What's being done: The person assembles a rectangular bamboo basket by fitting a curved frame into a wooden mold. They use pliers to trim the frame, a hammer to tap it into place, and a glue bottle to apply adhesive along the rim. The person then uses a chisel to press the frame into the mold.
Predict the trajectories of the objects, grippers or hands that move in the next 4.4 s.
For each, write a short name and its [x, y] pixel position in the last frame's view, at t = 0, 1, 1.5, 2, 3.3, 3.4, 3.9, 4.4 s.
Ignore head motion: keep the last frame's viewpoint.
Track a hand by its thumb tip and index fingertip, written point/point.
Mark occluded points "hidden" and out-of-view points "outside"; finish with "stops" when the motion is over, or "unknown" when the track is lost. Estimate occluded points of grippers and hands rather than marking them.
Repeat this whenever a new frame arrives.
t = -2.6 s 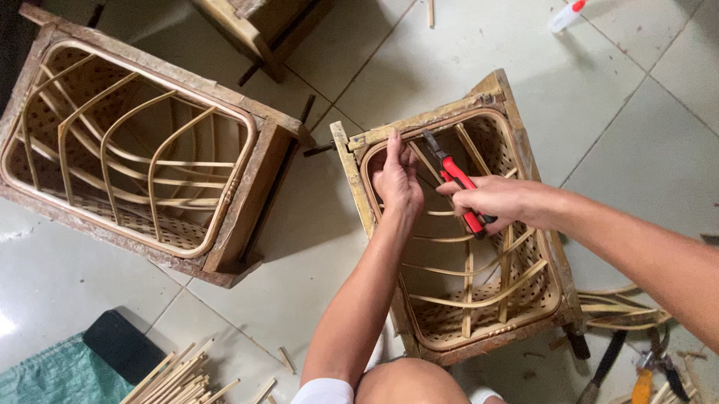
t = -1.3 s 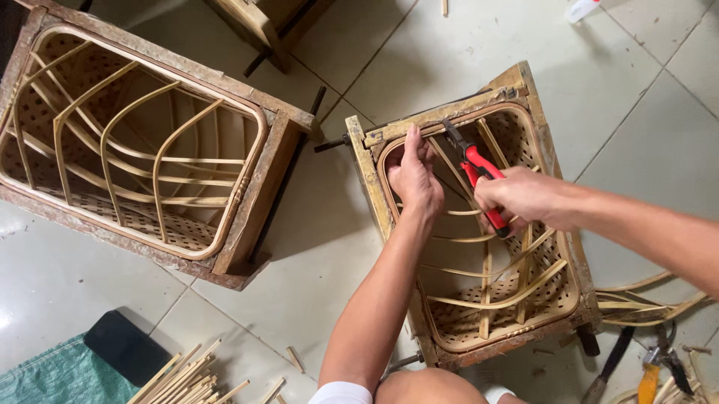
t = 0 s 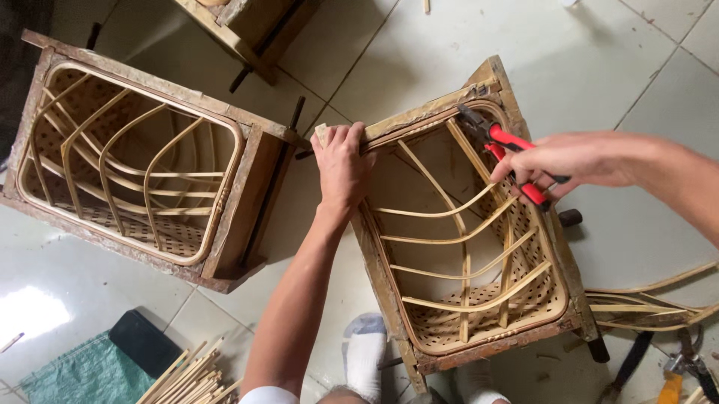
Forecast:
red-handled pliers: [502, 146] [418, 187] [411, 178] [417, 198] [640, 316] [647, 323] [579, 337] [542, 366]
left hand: [373, 158]/[362, 129] [361, 177]/[336, 148] [359, 176]/[337, 148] [370, 231]/[351, 197] [420, 303]/[373, 240] [416, 305]/[367, 243] [399, 286]/[373, 225] [408, 362]/[439, 341]
right hand: [511, 175]/[497, 181] [436, 210]/[425, 202] [421, 196]/[428, 204] [453, 218]/[442, 210] [611, 333]/[611, 309] [617, 334]/[623, 313] [555, 352]/[554, 335] [525, 369]/[534, 365]

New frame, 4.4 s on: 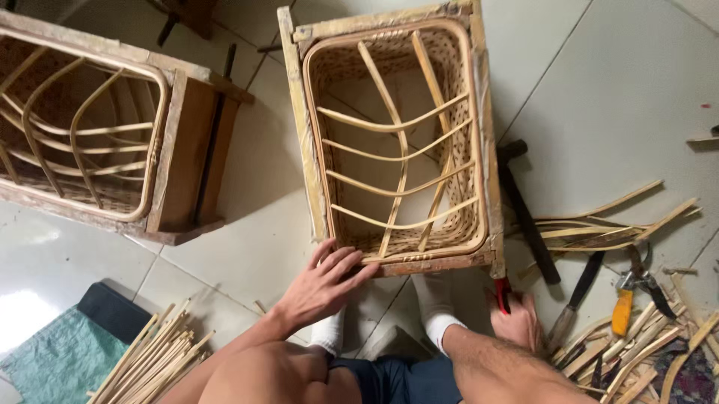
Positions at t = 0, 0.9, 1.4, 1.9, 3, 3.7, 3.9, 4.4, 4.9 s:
red-handled pliers: [501, 292] [492, 280] stops
dark ball-peen hammer: [522, 205] [573, 234] [437, 305] [526, 270] [518, 47] outside outside outside outside
left hand: [352, 290]/[374, 262] [353, 284]/[383, 258] [348, 277]/[377, 253] [348, 277]/[378, 252] [350, 269]/[359, 238] [349, 262]/[354, 231] [353, 269]/[352, 231] [293, 75]/[288, 60] [321, 49]/[331, 3]
right hand: [490, 301]/[501, 297] [576, 224]/[574, 223] [454, 296]/[443, 262] [530, 271]/[527, 247] [502, 24]/[492, 40] outside/[424, 11] outside/[424, 10] outside/[362, 9] outside/[512, 28]

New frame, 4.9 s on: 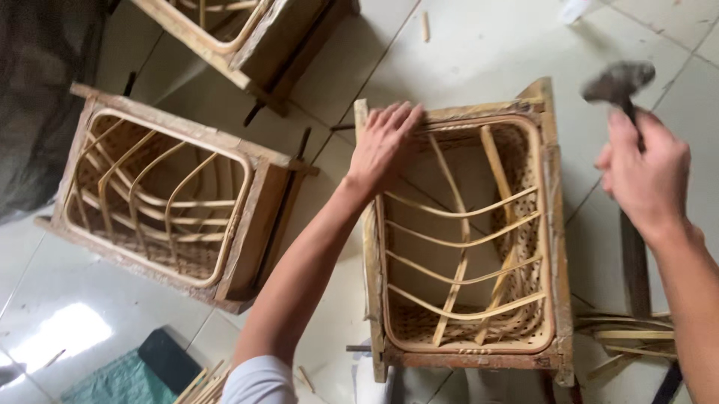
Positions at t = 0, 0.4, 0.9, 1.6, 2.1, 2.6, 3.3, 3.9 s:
wooden mold with bamboo basket: [463, 233] [463, 238] [462, 243] [460, 243] [470, 240] [476, 231] [470, 249] [471, 223]
dark ball-peen hammer: [631, 168] [613, 229] [628, 241] stops
left hand: [399, 137]/[415, 101] [409, 143]/[419, 111] [462, 149]/[486, 121] [462, 154]/[488, 128] [420, 155]/[442, 130] [393, 156]/[406, 126] [392, 159]/[387, 125] [348, 213]/[327, 216]
right hand: [611, 119]/[601, 140] [591, 208]/[596, 211] [492, 171]/[502, 161] [483, 163]/[479, 142] [435, 166]/[443, 163] [495, 192]/[504, 164] [548, 376]/[581, 332] [618, 217]/[628, 181]

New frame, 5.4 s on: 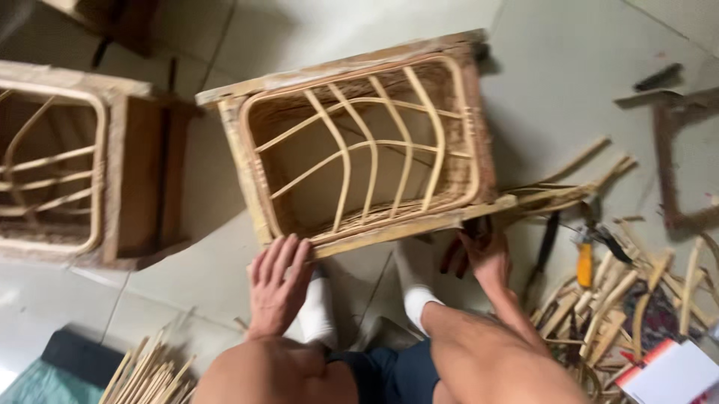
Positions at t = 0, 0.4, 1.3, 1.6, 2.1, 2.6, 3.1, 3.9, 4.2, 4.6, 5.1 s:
wooden mold with bamboo basket: [359, 146] [356, 147] [339, 151] [344, 161] [351, 156] [351, 162] [354, 166] [352, 171] [356, 175] [361, 171] [362, 169]
dark ball-peen hammer: [488, 62] [488, 62] [488, 62] [476, 95] [535, 213] [526, 227] [525, 174] [518, 92] [489, 53] [384, 62] [416, 62]
left hand: [306, 266]/[303, 243] [322, 263]/[315, 231] [312, 266]/[306, 238] [301, 272]/[319, 245] [302, 266]/[325, 243] [319, 270]/[318, 236] [325, 274]/[313, 244] [259, 223]/[240, 203] stops
right hand: [456, 234]/[475, 232] [469, 257]/[490, 248] [510, 148]/[518, 144] [458, 107]/[465, 96] [533, 230]/[525, 231] [521, 246]/[509, 241] [504, 198]/[519, 218] [502, 124]/[495, 131] [474, 78]/[471, 80] [397, 92]/[395, 91] [432, 82]/[432, 89]

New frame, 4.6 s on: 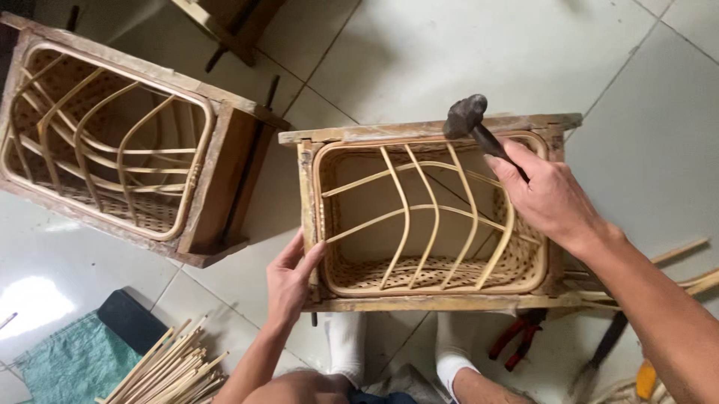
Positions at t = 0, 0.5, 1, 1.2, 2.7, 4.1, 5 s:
wooden mold with bamboo basket: [429, 215] [430, 214] [436, 212] [443, 214] [417, 198] [417, 238] [450, 214]
dark ball-peen hammer: [519, 174] [561, 180] [490, 181] [465, 185] [645, 279] [617, 265] [617, 265]
white glue bottle with red cap: hidden hidden hidden hidden hidden outside [435, 156]
left hand: [320, 247]/[310, 224] [321, 248]/[310, 225] [320, 246]/[310, 223] [319, 245]/[309, 222] [361, 307]/[357, 273] [332, 298]/[332, 279] [329, 225]/[293, 193]
right hand: [500, 168]/[495, 161] [540, 167]/[536, 171] [473, 167]/[469, 156] [445, 170]/[437, 156] [631, 262]/[640, 253] outside [429, 181]/[432, 148]

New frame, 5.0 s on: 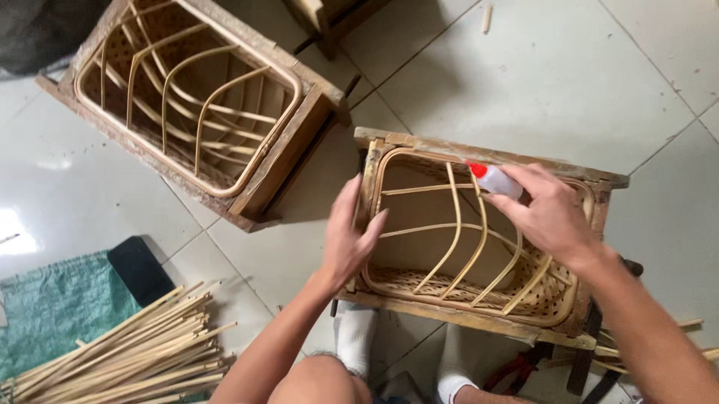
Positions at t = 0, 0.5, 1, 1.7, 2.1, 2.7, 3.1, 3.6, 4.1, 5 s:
wooden mold with bamboo basket: [477, 238] [485, 237] [484, 239] [480, 241] [474, 240] [467, 242] [464, 244] [459, 246] [452, 247] [445, 243]
white glue bottle with red cap: [498, 181] [471, 178] [467, 177] [492, 184] [523, 191] [562, 197] [582, 202] [596, 209] [639, 228] [595, 271]
left hand: [382, 218]/[360, 180] [385, 210]/[355, 164] [384, 213]/[356, 167] [382, 214]/[355, 167] [383, 216]/[356, 167] stops
right hand: [488, 200]/[494, 173] [467, 197]/[476, 169] [467, 193]/[473, 167] [493, 200]/[501, 174] [523, 207]/[530, 180] [560, 211]/[570, 187] [580, 217]/[589, 192] [597, 222]/[605, 199] [632, 241]/[645, 223] [598, 266]/[589, 277]

